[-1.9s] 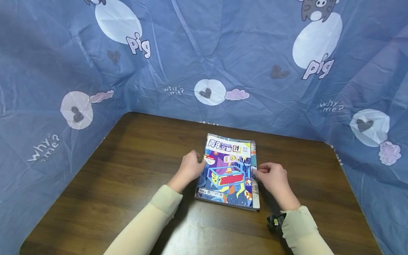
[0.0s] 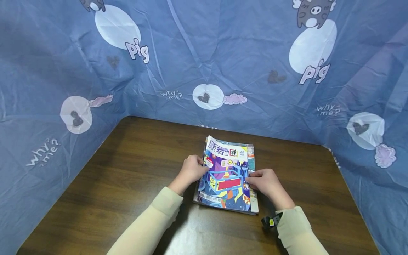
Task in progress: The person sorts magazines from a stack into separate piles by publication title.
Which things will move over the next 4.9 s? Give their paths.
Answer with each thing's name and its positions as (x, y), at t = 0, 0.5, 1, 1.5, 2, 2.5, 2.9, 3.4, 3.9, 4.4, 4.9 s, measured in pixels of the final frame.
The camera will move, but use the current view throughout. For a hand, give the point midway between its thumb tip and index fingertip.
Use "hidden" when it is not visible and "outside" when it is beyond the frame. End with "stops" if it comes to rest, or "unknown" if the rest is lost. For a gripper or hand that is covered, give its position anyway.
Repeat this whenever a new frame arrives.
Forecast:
purple and blue illustrated magazine: (226, 173) (225, 173) (224, 167) (211, 160) (187, 151) (168, 146) (163, 145) stops
left hand: (203, 165) (204, 167) (202, 161) (190, 155) (167, 146) (149, 142) (146, 141) (145, 140) (144, 141) (144, 138) (167, 137)
right hand: (244, 175) (244, 175) (242, 170) (229, 165) (206, 154) (187, 149) (180, 147) (179, 147) (178, 149) (179, 149) (190, 143)

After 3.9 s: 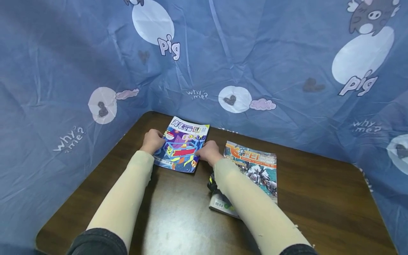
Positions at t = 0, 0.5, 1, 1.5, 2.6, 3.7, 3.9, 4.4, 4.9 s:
left hand: (163, 138) (163, 135) (187, 137) (209, 146) (215, 165) (216, 167) (216, 167) (218, 168) (220, 171)
right hand: (197, 150) (198, 150) (210, 145) (236, 153) (279, 182) (277, 187) (276, 184) (273, 181) (271, 181)

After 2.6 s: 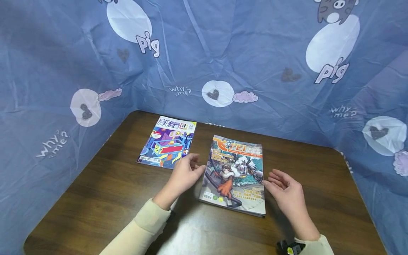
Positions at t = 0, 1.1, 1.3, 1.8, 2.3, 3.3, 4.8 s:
fantasy magazine with orange title: (234, 174) (234, 174) (234, 174) (234, 174) (234, 173) (236, 173) (287, 169)
left hand: (201, 160) (202, 162) (203, 162) (205, 162) (208, 166) (211, 163) (255, 158)
right hand: (263, 172) (262, 176) (262, 174) (259, 171) (257, 172) (258, 171) (300, 175)

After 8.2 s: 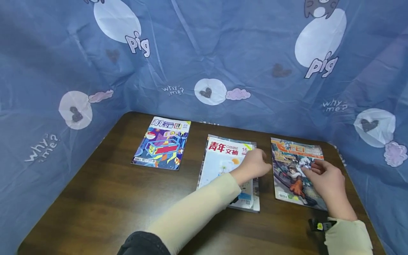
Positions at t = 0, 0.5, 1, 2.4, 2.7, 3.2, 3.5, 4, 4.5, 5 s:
left hand: (262, 162) (237, 153) (204, 155) (202, 142) (205, 140) (207, 139) (206, 138) (208, 139) (213, 144) (212, 145)
right hand: (302, 163) (281, 159) (268, 161) (251, 182) (250, 185) stops

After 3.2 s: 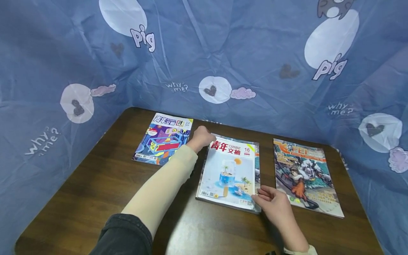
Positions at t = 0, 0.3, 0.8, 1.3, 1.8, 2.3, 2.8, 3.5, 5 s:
white magazine with red title: (229, 171) (228, 170) (229, 170) (230, 171) (229, 170) (230, 170) (224, 173) (202, 181) (152, 210)
left hand: (210, 138) (209, 137) (211, 137) (216, 143) (214, 144) (213, 143) (207, 143) (187, 147) (145, 174)
right hand: (252, 188) (250, 187) (249, 186) (249, 186) (249, 187) (248, 186) (238, 190) (216, 199) (165, 234)

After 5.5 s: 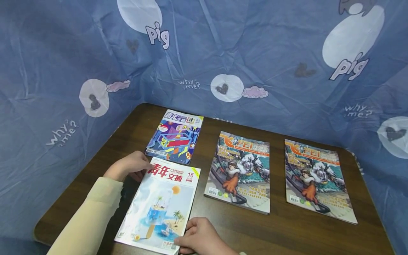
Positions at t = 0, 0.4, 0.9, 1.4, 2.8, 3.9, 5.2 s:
left hand: (153, 168) (150, 164) (160, 153) (182, 147) (209, 151) (211, 147) (213, 156)
right hand: (178, 232) (184, 231) (196, 209) (220, 186) (272, 166) (274, 166) (266, 166)

